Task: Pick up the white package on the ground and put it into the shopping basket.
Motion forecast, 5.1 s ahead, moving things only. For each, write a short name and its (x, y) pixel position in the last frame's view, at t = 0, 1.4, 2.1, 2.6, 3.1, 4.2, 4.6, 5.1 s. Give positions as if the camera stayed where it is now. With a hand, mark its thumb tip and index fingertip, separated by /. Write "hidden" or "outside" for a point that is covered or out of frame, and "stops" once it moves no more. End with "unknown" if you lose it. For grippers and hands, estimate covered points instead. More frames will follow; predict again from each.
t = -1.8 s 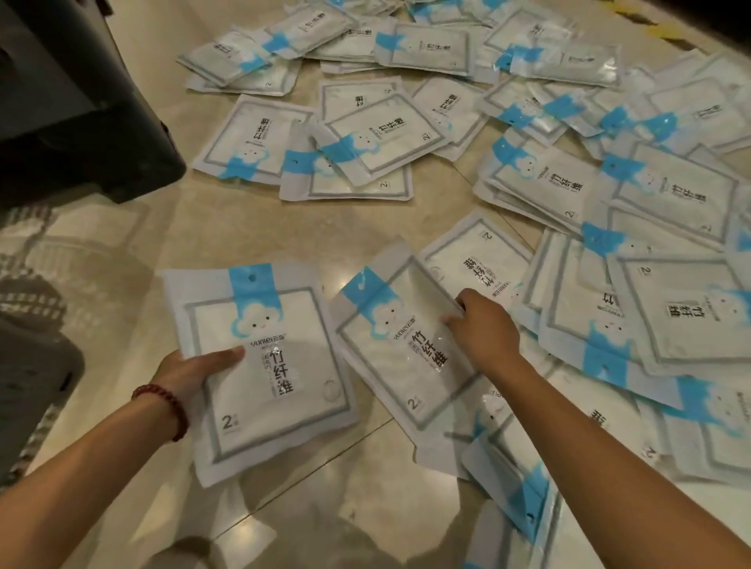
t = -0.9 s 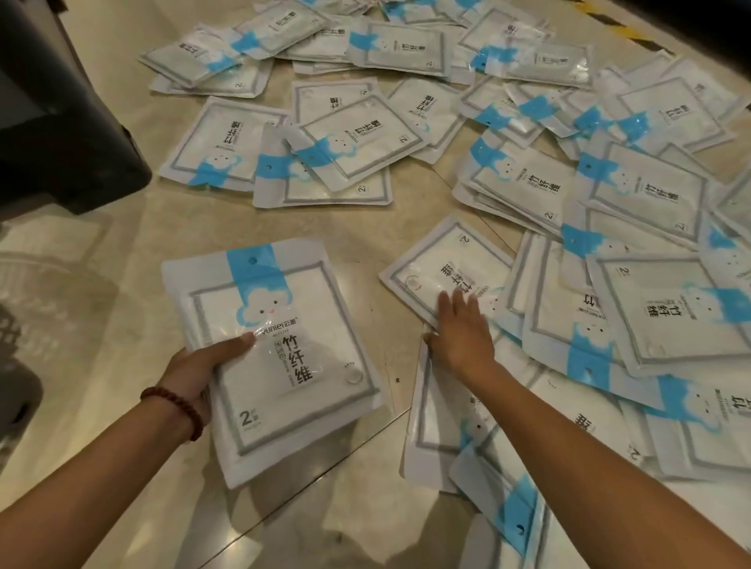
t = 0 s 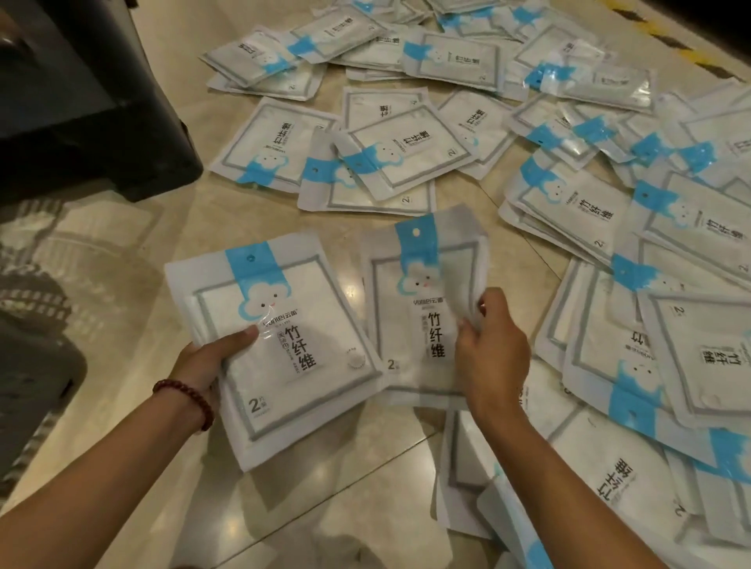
white package with blue tab: (279, 346) hidden outside outside hidden hidden hidden hidden
white package with blue tab: (425, 311) hidden hidden outside outside hidden hidden hidden
white package with blue tab: (604, 481) (604, 481) (604, 481) (604, 481) (604, 481) (604, 481) (604, 481) (586, 461)

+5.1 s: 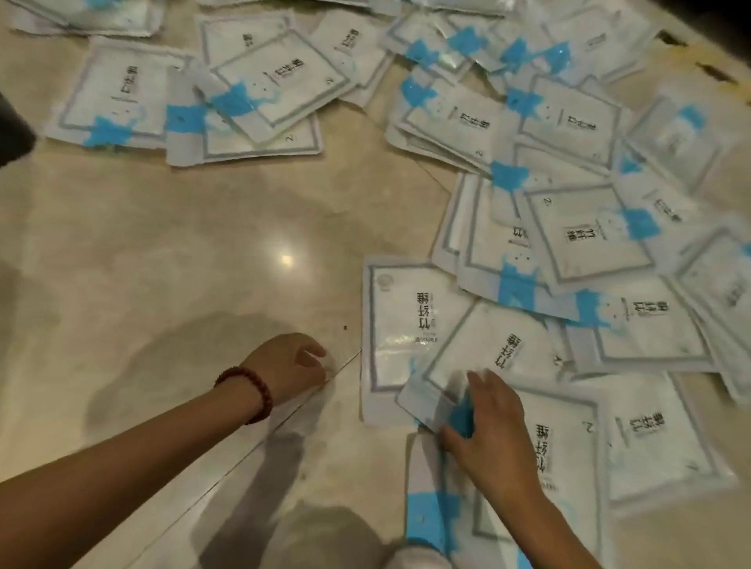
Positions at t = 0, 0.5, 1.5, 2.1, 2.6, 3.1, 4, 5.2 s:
white package with blue tab: (493, 354) (485, 370) (280, 343) (248, 358) (219, 382) (215, 381) (188, 388) hidden
white package with blue tab: (411, 328) (411, 328) (411, 328) (410, 346) (375, 334) (362, 339) (334, 317) (238, 333)
white package with blue tab: (439, 499) (439, 499) (439, 499) (439, 499) (439, 499) (439, 499) (439, 499) (397, 394)
left hand: (323, 372)/(325, 356) (330, 415)/(330, 365) (261, 321)/(254, 312) (227, 335)/(231, 314) (198, 355)/(198, 340) (198, 356)/(197, 338) (196, 325)/(206, 327) (227, 326)/(212, 309)
right hand: (437, 420)/(469, 371) (442, 377)/(437, 392) (446, 337)/(487, 346) (389, 377)/(431, 329) (405, 345)/(413, 304) (415, 348)/(406, 302) (384, 329)/(392, 301) (459, 320)/(467, 312)

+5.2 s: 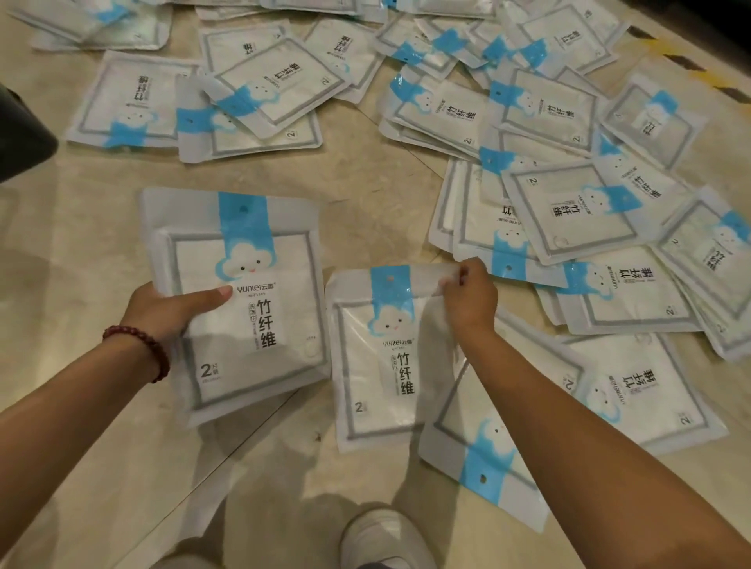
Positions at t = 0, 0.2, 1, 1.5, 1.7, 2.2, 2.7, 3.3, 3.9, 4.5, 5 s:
white package with blue tab: (241, 303) (222, 315) (211, 306) hidden hidden hidden hidden hidden hidden hidden hidden
white package with blue tab: (393, 358) (383, 361) (316, 309) (304, 311) (309, 306) (267, 306) (239, 306) (179, 228) hidden hidden outside
white package with blue tab: (502, 420) (502, 420) (502, 420) (502, 420) (513, 398) (439, 299) (367, 287) (190, 56) hidden hidden hidden
left hand: (231, 292)/(215, 278) (215, 301)/(198, 290) (223, 248)/(243, 274) (279, 294)/(274, 286) (284, 291)/(281, 281) (241, 286)/(232, 278) (209, 290)/(198, 282) (145, 222)/(132, 213) unknown
right hand: (445, 281)/(452, 273) (413, 312)/(448, 300) (359, 269)/(369, 257) (483, 333)/(518, 330) (496, 367)/(538, 334) (475, 314)/(476, 327) (415, 304)/(448, 295) (372, 216)/(382, 206) unknown

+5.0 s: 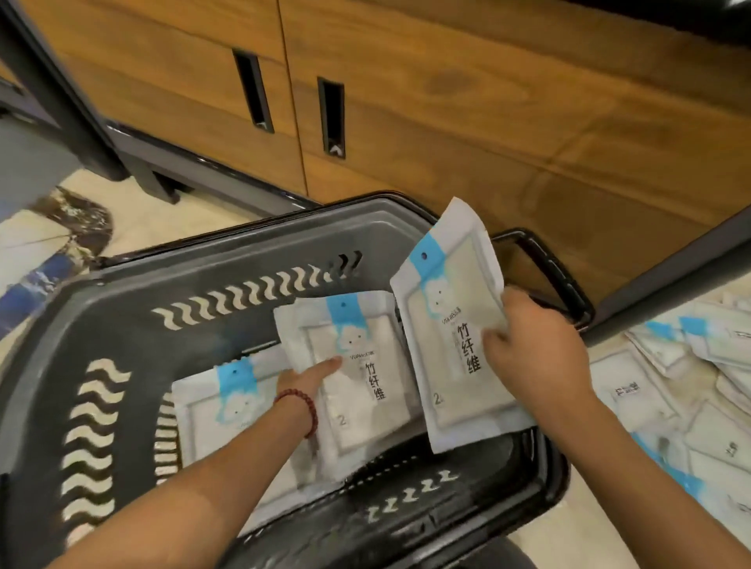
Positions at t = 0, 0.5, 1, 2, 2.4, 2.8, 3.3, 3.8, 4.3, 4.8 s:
white package with blue tab: (358, 375) (366, 389) (362, 393) (373, 400) (371, 402) (374, 403) hidden hidden hidden hidden
white package with blue tab: (460, 334) (452, 329) (449, 330) (446, 340) (446, 340) (447, 340) (387, 376) (368, 404) (371, 400) (375, 387)
dark gray shopping basket: (276, 393) (276, 393) (276, 393) (276, 393) (276, 393) (276, 393) (276, 393) (299, 403) (305, 392) (283, 399)
left hand: (339, 352)/(308, 362) (348, 372)/(324, 389) (335, 404)/(308, 385) (332, 401)/(311, 398) (340, 416)/(333, 391) (345, 428)/(340, 393) (291, 246)/(283, 214) (289, 243)/(281, 211) (287, 244)/(277, 213) (283, 250)/(269, 219)
right hand: (495, 324)/(503, 314) (473, 319)/(479, 305) (472, 322)/(480, 313) (478, 365)/(481, 340) (478, 366)/(484, 343) (479, 365)/(483, 342) (400, 359)/(398, 346) (360, 422)/(348, 406) (375, 415)/(366, 409) (416, 462)/(439, 467)

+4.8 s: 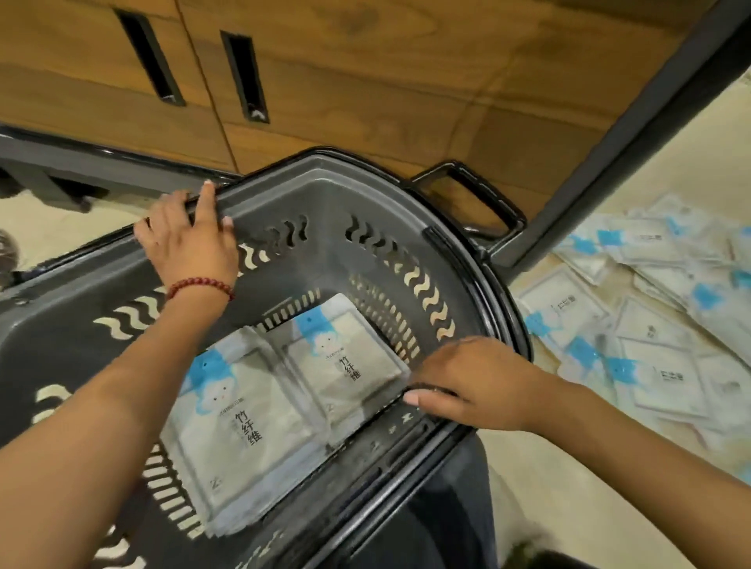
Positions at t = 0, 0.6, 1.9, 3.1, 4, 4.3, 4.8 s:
dark gray shopping basket: (258, 375) (290, 408) (493, 516) (706, 468) hidden hidden hidden
left hand: (225, 221)/(202, 190) (459, 442)/(423, 483) (612, 535)/(561, 546) outside outside outside outside
right hand: (403, 391)/(425, 394) (457, 394)/(503, 411) (631, 487)/(623, 476) outside outside outside outside

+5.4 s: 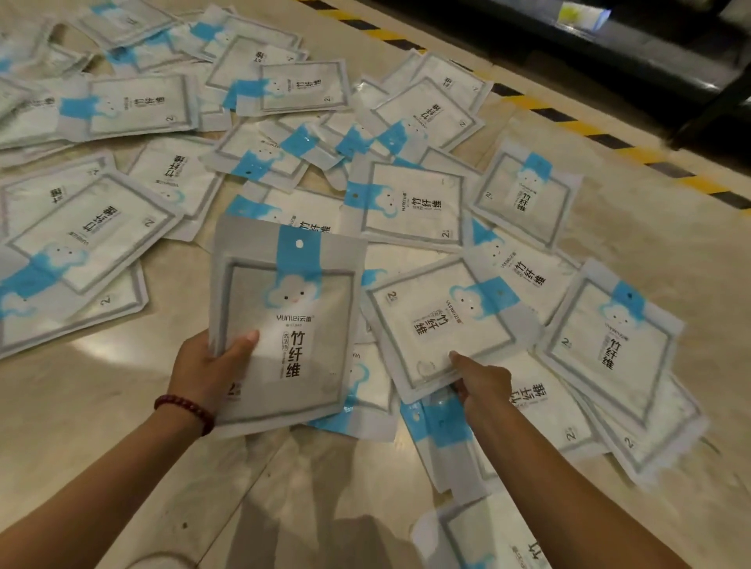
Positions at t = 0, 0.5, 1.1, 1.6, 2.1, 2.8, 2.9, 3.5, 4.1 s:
white package with blue tab: (287, 328) (266, 332) hidden hidden hidden hidden hidden hidden hidden
white package with blue tab: (446, 319) (440, 298) (279, 356) (227, 340) (218, 359) (199, 390) hidden hidden hidden
white package with blue tab: (401, 260) (401, 260) (401, 260) (365, 329) (339, 374) (301, 342) (257, 364) (115, 364) (158, 357)
white package with blue tab: (367, 393) (367, 393) (367, 393) (367, 393) hidden hidden hidden (289, 385) (301, 388)
left hand: (254, 330)/(250, 342) (242, 330)/(238, 340) (262, 353)/(251, 342) (210, 341)/(197, 330) (200, 358)/(190, 351) (213, 333)/(225, 352) (215, 347)/(224, 351) (96, 360)/(82, 360) (140, 348)/(130, 336)
right hand: (444, 353)/(461, 367) (480, 335)/(492, 300) (402, 325)/(403, 308) (357, 378)/(358, 367) (363, 355)/(375, 313) (344, 300)/(349, 284) (303, 327)/(306, 300) (298, 411)/(318, 394) (317, 361)/(328, 340)

